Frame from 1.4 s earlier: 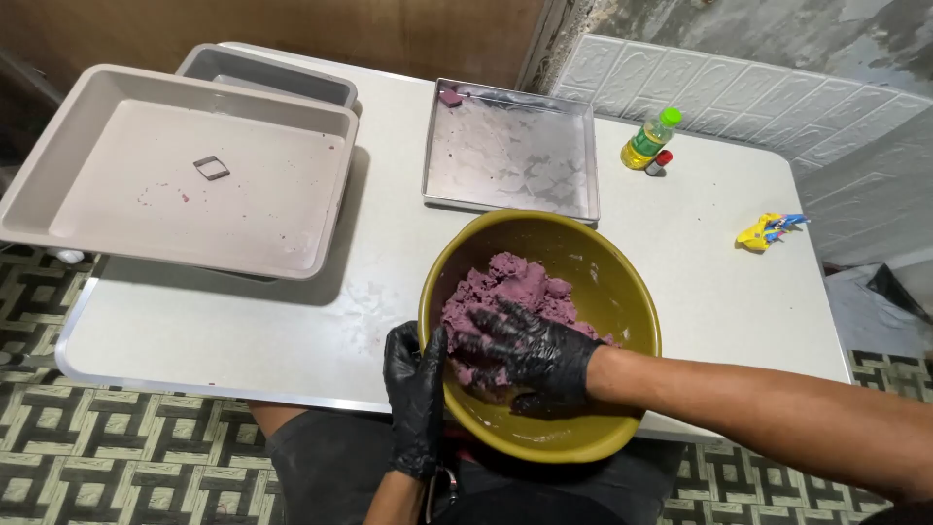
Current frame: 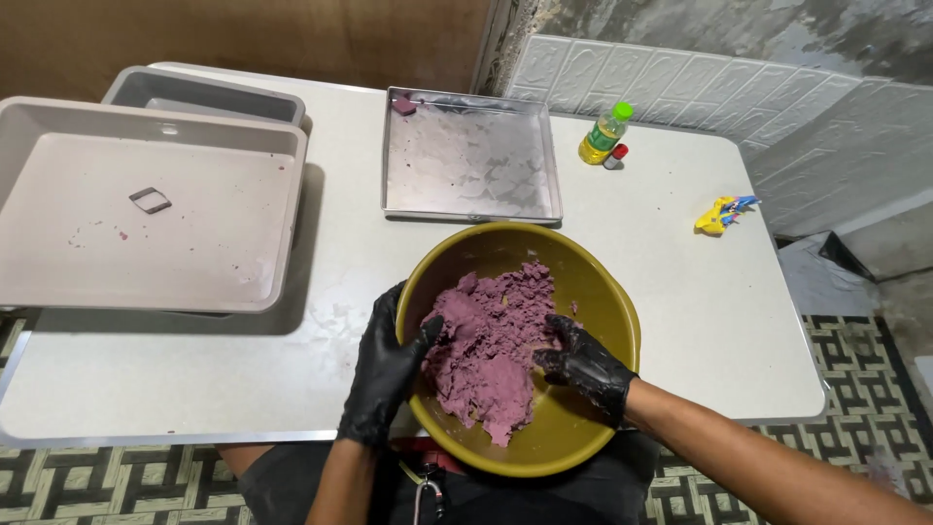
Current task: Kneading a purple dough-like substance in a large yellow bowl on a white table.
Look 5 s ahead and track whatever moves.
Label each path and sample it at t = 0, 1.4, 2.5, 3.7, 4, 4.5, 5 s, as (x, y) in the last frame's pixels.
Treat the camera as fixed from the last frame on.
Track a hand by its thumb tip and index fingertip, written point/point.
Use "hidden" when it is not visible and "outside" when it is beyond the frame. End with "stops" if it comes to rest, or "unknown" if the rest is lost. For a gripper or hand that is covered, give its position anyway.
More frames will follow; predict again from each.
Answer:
large yellow bowl: (518, 350) (501, 315) (494, 313) (523, 321) (519, 316) (505, 312) (499, 320)
purple dough: (491, 349) (470, 346) (467, 344) (488, 335) (486, 335) (474, 330) (469, 337)
left hand: (443, 319)/(414, 283) (448, 374)/(384, 345) (414, 362)/(383, 326) (440, 359)/(401, 319) (436, 370)/(400, 324) (452, 377)/(400, 354) (417, 334)/(383, 295)
right hand: (537, 355)/(545, 316) (441, 321)/(429, 316) (529, 358)/(482, 326) (511, 375)/(443, 343) (496, 382)/(447, 323) (480, 328)/(464, 274) (482, 388)/(404, 346)

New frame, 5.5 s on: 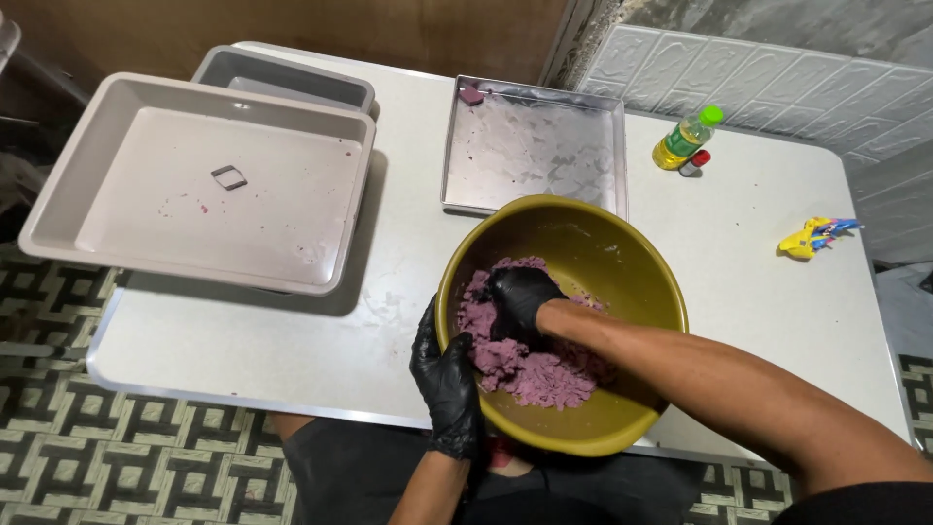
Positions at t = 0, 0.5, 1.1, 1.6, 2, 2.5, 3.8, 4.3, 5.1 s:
large yellow bowl: (561, 325) (568, 340) (572, 342) (582, 352) (600, 377) (594, 376) (610, 362) (591, 356) (574, 352)
purple dough: (528, 338) (539, 344) (538, 344) (543, 355) (550, 363) (558, 368) (563, 348) (547, 350) (540, 355)
left hand: (465, 335)/(443, 297) (472, 339)/(452, 306) (479, 342)/(456, 305) (494, 388)/(459, 359) (495, 383)/(473, 355) (492, 387)/(469, 354) (516, 352)/(476, 305) (511, 404)/(480, 362) (491, 351)/(474, 315)
right hand: (500, 336)/(490, 306) (539, 365)/(517, 291) (491, 365)/(496, 323) (513, 362)/(511, 294) (575, 440)/(586, 354) (553, 413)/(547, 394) (509, 368)/(503, 310) (565, 369)/(544, 312) (516, 382)/(487, 316)

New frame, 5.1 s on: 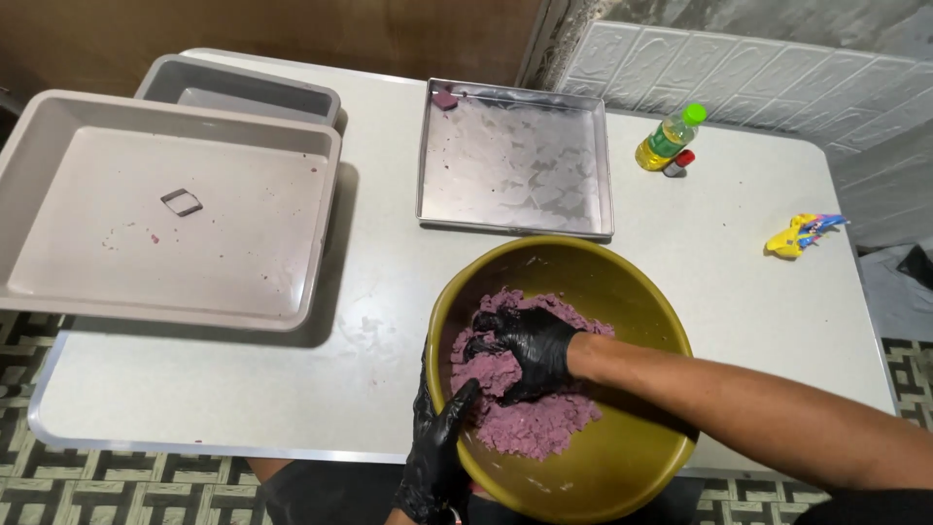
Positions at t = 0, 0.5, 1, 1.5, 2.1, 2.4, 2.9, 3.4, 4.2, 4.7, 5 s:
large yellow bowl: (563, 378) (559, 370) (564, 361) (565, 358) (586, 353) (595, 358) (617, 414) (590, 378) stops
purple dough: (528, 373) (527, 364) (526, 365) (531, 362) (552, 362) (560, 364) (572, 404) (550, 374) (536, 370) (554, 369) (554, 369)
left hand: (475, 383)/(455, 340) (469, 395)/(446, 340) (482, 414)/(459, 369) (497, 403)/(451, 368) (542, 447)/(487, 408) (527, 415)/(496, 374) (539, 380)/(532, 321) (509, 401)/(479, 354) unknown
right hand: (504, 404)/(471, 334) (501, 385)/(472, 318) (564, 395)/(509, 343) (499, 351)/(483, 293) (525, 364)/(544, 361) (590, 426)/(556, 376) (559, 432)/(520, 404) (561, 405)/(515, 357) (580, 404)/(555, 369) (628, 420)/(619, 386) (681, 409)/(683, 402)

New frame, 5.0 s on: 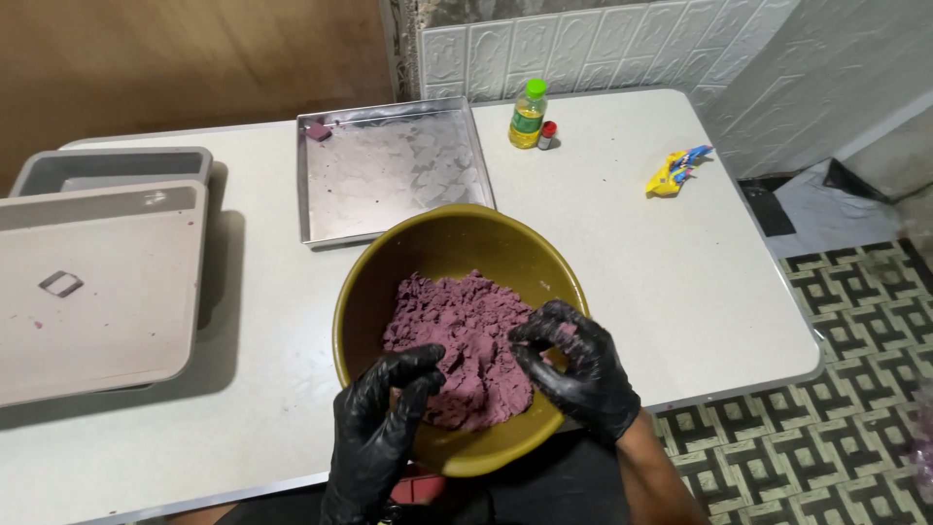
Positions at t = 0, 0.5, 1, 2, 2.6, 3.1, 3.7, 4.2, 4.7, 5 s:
yellow and blue plastic packet: (675, 172) (671, 171) (623, 171) (414, 289) (417, 299) (417, 295) (445, 316) stops
left hand: (425, 380)/(437, 356) (484, 391)/(487, 350) (487, 382)/(477, 328) (444, 314)/(424, 274) (420, 305)/(419, 336) (429, 308)/(426, 303) (457, 334)/(458, 323) (476, 335)/(455, 330) (455, 331)/(461, 323) (460, 330)/(460, 323)
right hand: (517, 347)/(516, 339) (667, 157)/(700, 184) (643, 185)/(649, 184) (500, 402)/(504, 390) (518, 381)/(518, 375) (526, 377)/(526, 376) (537, 374)/(535, 369) (563, 366)/(561, 355) stops

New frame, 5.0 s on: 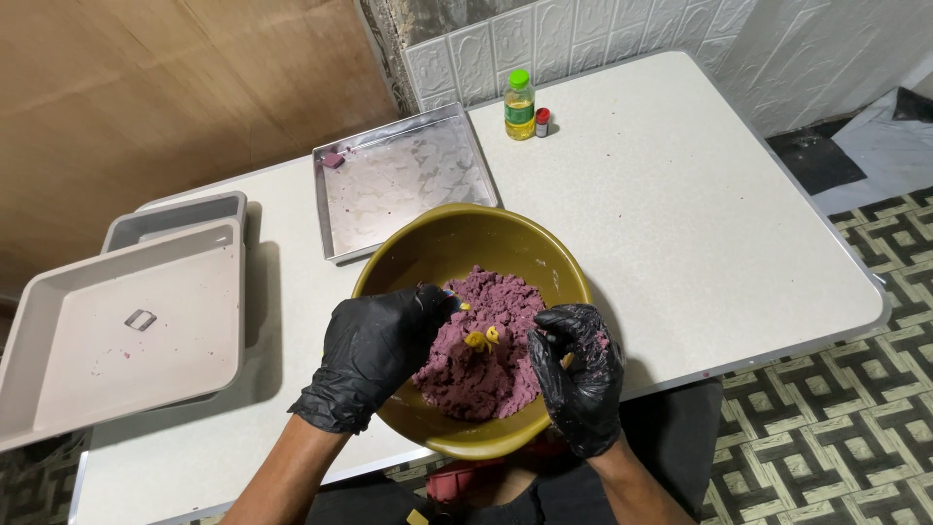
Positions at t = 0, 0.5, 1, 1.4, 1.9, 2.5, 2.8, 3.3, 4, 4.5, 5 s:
purple dough: (478, 344) (478, 344) (478, 344) (478, 344) (478, 344) (478, 344) (478, 344) (478, 343) (456, 354) (469, 355) (473, 346)
yellow and blue plastic packet: (450, 302) (458, 307) (459, 309) (458, 300) (542, 108) (671, 131) (638, 143) stops
left hand: (444, 312)/(444, 305) (458, 317)/(456, 313) (461, 314)/(447, 334) (460, 305)/(447, 311) (586, 138)/(564, 87) (725, 86)/(663, 88) (587, 70)/(532, 55) (383, 273)/(375, 260) (385, 289)/(379, 276) stops
right hand: (535, 333)/(534, 319) (508, 342)/(503, 311) (504, 346)/(485, 313) (528, 338)/(508, 314) (520, 362)/(507, 323) (509, 349)/(513, 322) (510, 351)/(518, 328) (532, 364)/(545, 335) (478, 337)/(487, 323) (490, 350)/(490, 326) (475, 330)/(486, 304)

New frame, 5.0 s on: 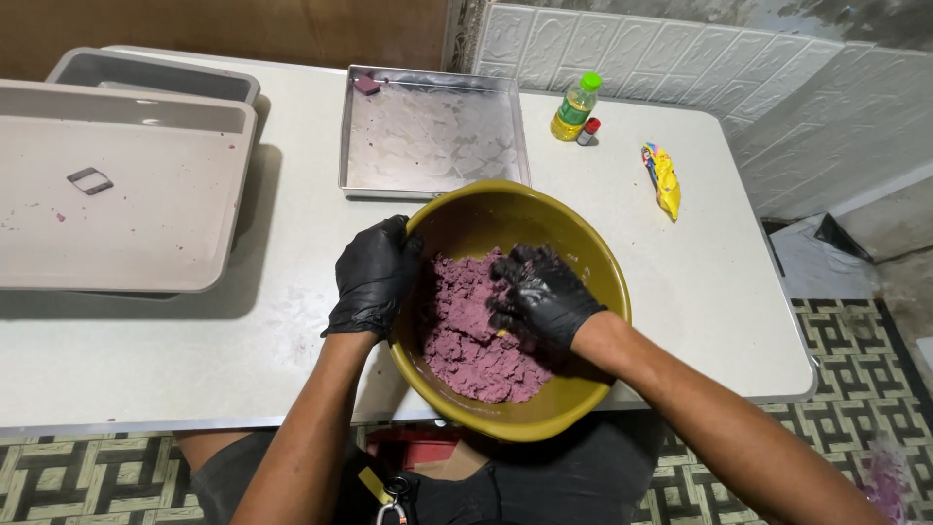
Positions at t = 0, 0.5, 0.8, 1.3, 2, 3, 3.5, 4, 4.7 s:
large yellow bowl: (507, 311) (510, 315) (511, 320) (509, 320) (513, 335) stops
left hand: (418, 245)/(408, 227) (416, 243)/(413, 228) (421, 250)/(419, 232) (424, 248)/(423, 230) (436, 252)/(434, 233) (427, 252)/(430, 232) stops
right hand: (492, 310)/(506, 288) (550, 356)/(551, 309) (555, 347)/(561, 314) (533, 335)/(539, 299) (549, 363)/(560, 339) (506, 349)/(495, 310) (478, 353)/(439, 347) (467, 346)/(445, 314) (448, 349)/(417, 310)

